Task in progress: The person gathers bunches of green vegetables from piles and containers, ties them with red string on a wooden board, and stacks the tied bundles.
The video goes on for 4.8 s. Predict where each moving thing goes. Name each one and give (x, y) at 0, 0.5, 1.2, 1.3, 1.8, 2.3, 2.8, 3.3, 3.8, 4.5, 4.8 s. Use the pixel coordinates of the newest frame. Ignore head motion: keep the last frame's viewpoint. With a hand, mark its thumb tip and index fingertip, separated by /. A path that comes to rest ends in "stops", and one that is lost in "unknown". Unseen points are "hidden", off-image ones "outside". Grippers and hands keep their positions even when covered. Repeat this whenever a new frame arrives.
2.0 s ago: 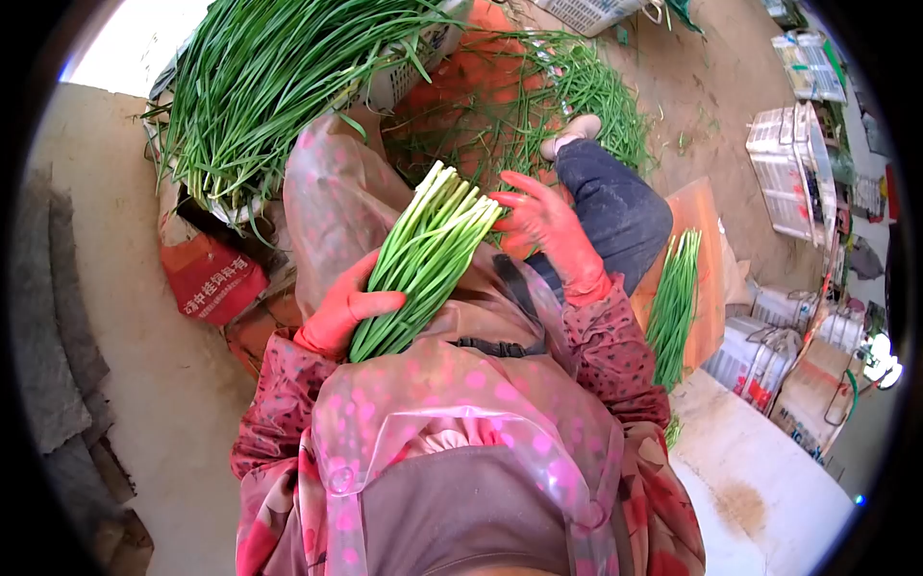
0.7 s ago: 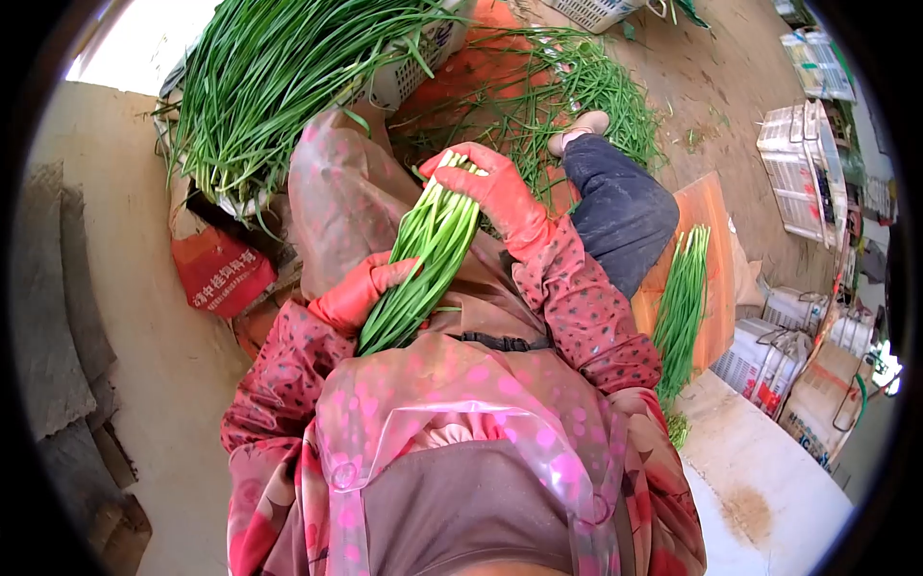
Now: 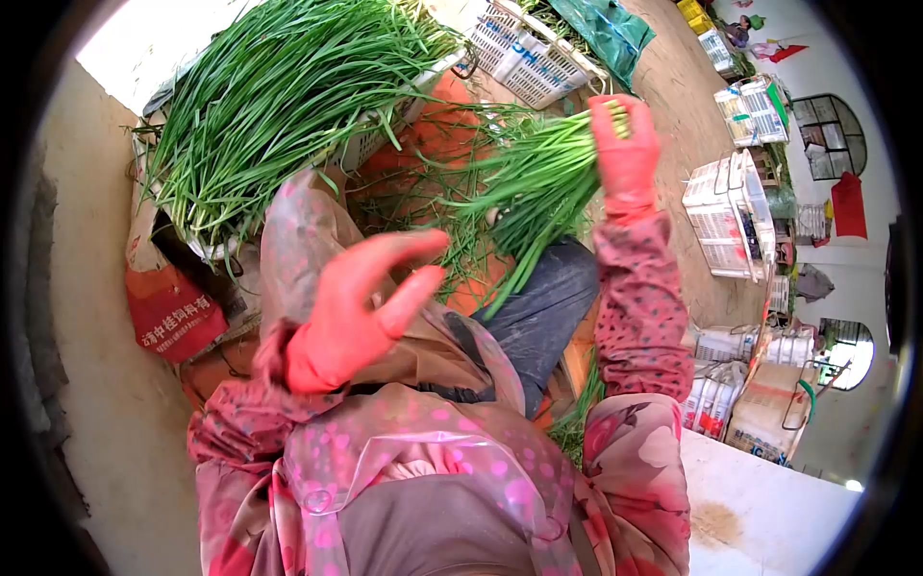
trimmed bunch of green chives: (541, 173) (469, 194) (518, 190) (557, 219) (453, 354) (467, 329) (472, 329) (472, 329) (474, 330) (474, 329) (486, 327)
left hand: (430, 270)/(432, 229) (440, 220)/(475, 238) (481, 277)/(495, 272) (482, 324)/(492, 319) (421, 322)/(426, 324) (433, 317)/(409, 309) (386, 237)/(384, 221) (395, 251)/(389, 250) (459, 296)/(456, 287) (468, 256)/(469, 217) (429, 215)/(419, 202)
right hand: (595, 106)/(602, 102) (446, 304)/(436, 269) (428, 284)/(420, 238) (422, 280)/(412, 227) (466, 394)/(455, 360) (477, 369)/(463, 340) (481, 369)/(469, 339) (485, 371)/(469, 344) (477, 369)/(472, 336) (482, 368)/(473, 341) (491, 370)/(484, 347)

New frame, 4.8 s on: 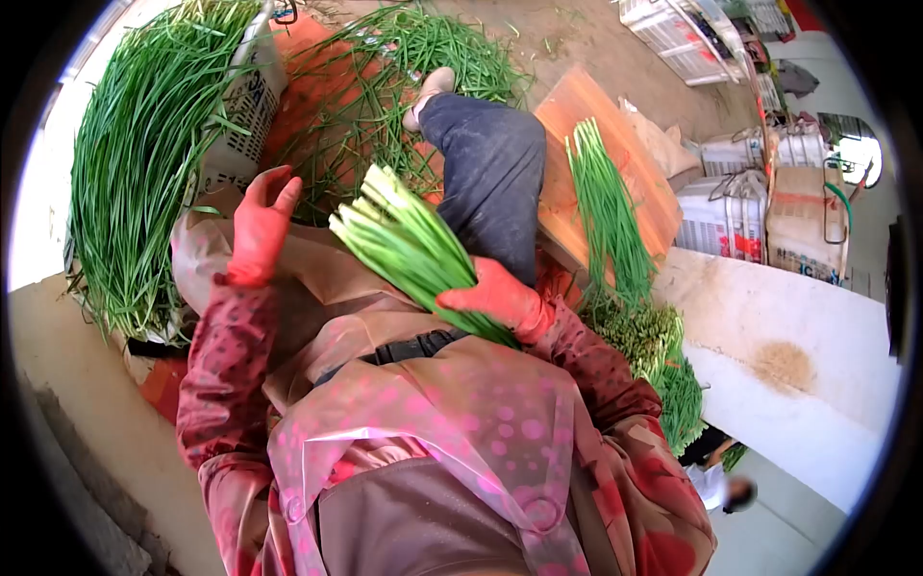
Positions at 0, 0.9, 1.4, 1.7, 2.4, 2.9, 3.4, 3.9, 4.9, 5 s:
trimmed bunch of green chives: (415, 255) (509, 205) (595, 180) (609, 196) hidden hidden hidden hidden hidden hidden
large bunch of untrimmed chives: (298, 447) (298, 447) (298, 447) (298, 447) (298, 447) (324, 437) (331, 429) (333, 432) (325, 450) (319, 457)
left hand: (295, 178)/(286, 169) (438, 175)/(455, 172) (374, 252)/(389, 246) (351, 277)/(362, 259) (337, 444)/(336, 453) (313, 445)/(298, 463) (294, 450)/(285, 457) (326, 427)/(305, 444) (295, 455)/(282, 455) (287, 467)/(279, 464)
right hand: (441, 300)/(427, 277) (501, 250)/(518, 201) (598, 189)/(604, 177) (613, 174)/(621, 146) (408, 129)/(386, 106) (398, 194)/(373, 167) (382, 236)/(361, 209) (375, 271)/(364, 247) (369, 277)/(363, 259) (371, 274)/(368, 255)

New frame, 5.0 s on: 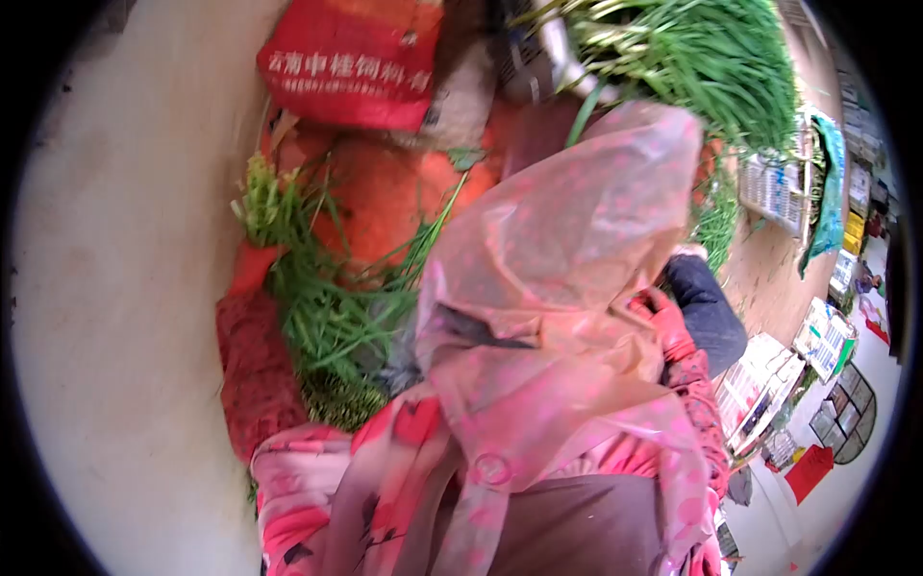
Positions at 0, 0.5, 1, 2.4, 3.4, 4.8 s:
large bunch of untrimmed chives: (306, 274) outside outside outside stops
small handful of chive stalks: (424, 242) (424, 242) hidden (445, 230) (746, 156) (788, 321)
right hand: (630, 308)/(633, 292) (625, 297)/(626, 280) (621, 297)/(620, 280) (640, 341)/(640, 335) (592, 192)/(581, 128) (765, 309)/(765, 298)

